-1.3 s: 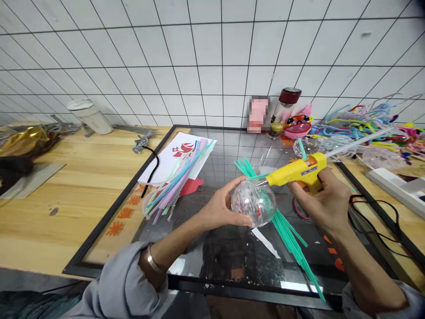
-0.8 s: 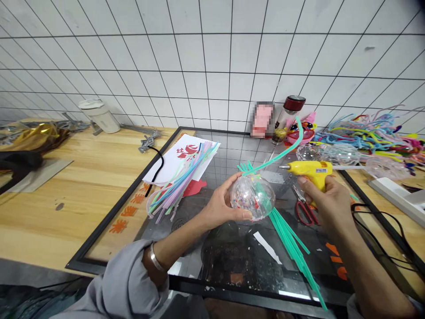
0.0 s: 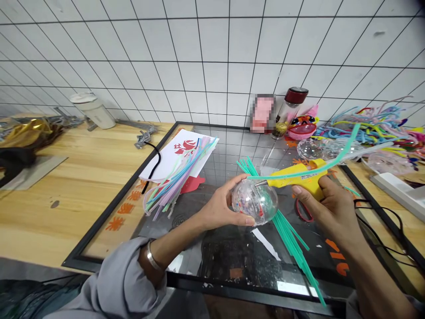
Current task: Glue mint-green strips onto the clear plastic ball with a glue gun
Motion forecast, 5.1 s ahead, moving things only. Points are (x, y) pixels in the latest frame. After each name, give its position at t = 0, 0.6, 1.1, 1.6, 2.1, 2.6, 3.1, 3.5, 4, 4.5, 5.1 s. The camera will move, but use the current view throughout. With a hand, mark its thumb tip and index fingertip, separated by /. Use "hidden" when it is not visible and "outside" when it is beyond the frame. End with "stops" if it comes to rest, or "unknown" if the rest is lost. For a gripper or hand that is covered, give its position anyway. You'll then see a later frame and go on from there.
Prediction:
right hand: (292, 188)/(320, 202) (290, 188)/(312, 201) (290, 188)/(315, 201) (289, 188)/(308, 199) (288, 189)/(299, 196) (289, 188)/(302, 199) (289, 188)/(301, 196) (287, 189)/(314, 199) stops

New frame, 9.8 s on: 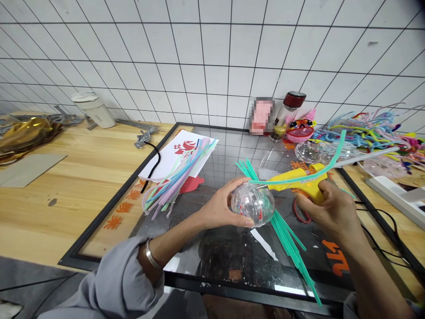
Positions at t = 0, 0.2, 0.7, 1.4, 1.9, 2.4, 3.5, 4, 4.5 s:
right hand: (295, 192)/(311, 200) (295, 192)/(311, 202) (296, 192)/(314, 204) (296, 191)/(317, 202) (297, 192)/(318, 205) (297, 193)/(314, 204) (297, 195)/(313, 206) (297, 193)/(316, 207) (299, 195)/(318, 209)

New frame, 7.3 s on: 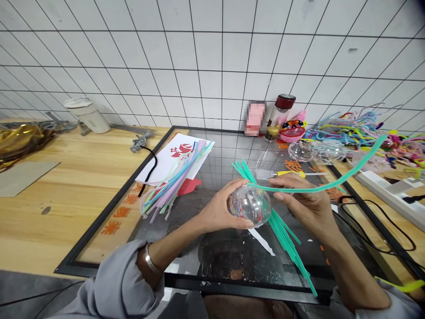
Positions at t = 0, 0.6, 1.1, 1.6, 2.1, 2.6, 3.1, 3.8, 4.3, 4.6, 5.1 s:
long mint-green pipe cleaner strip: (319, 189) (323, 226) (324, 231) (323, 236) (320, 238) (318, 250) (320, 250) (319, 246) (319, 246) (319, 238) (323, 237)
right hand: (274, 194)/(268, 186) (272, 205)/(263, 205) (271, 208)/(261, 208) (268, 211)/(259, 213) (266, 213)/(258, 214) (263, 214)/(260, 215) (260, 216)/(256, 214) (261, 217)/(259, 215) (261, 217)/(258, 208) (263, 214)/(260, 215) (263, 215)/(258, 216)

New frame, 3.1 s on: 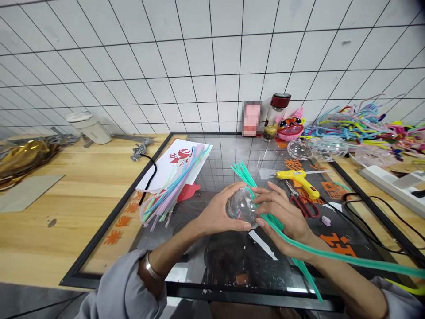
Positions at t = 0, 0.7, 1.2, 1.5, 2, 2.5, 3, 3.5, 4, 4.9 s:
long mint-green pipe cleaner strip: (323, 253) (322, 250) (322, 250) (322, 240) (325, 239) (325, 239) (323, 231) (328, 212) (326, 217) (323, 234)
left hand: (253, 231)/(249, 186) (253, 235)/(252, 188) (253, 236)/(251, 187) (253, 235)/(252, 188) (251, 235)/(249, 189) (249, 232)/(244, 186) (249, 234)/(251, 194) stops
right hand: (260, 220)/(256, 218) (261, 221)/(258, 219) (261, 220)/(257, 212) (263, 217)/(260, 218) (263, 218)/(258, 220) (261, 218)/(256, 219) (262, 216)/(255, 217) (265, 205)/(263, 206) (262, 212)/(260, 214) (261, 219)/(256, 219)

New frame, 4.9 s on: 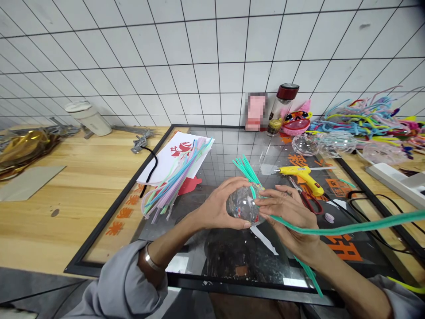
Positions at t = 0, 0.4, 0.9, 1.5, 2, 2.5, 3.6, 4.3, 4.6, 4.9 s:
long mint-green pipe cleaner strip: (327, 232) (327, 241) (327, 244) (329, 240) (334, 224) (333, 215) (294, 140) (311, 157) (312, 156) (320, 156)
left hand: (251, 230)/(255, 189) (250, 229)/(255, 187) (251, 228)/(254, 187) (250, 225)/(258, 194) (252, 240)/(255, 189) (252, 224)/(255, 187) (255, 224)/(246, 179) (254, 225)/(247, 181) (255, 226)/(247, 181) (255, 234)/(247, 181)
right hand: (263, 215)/(258, 215) (264, 214)/(257, 216) (263, 214)/(254, 216) (262, 210)/(256, 213) (260, 205)/(256, 208) (258, 205)/(252, 204) (258, 207)/(256, 181) (257, 212)/(254, 184) stops

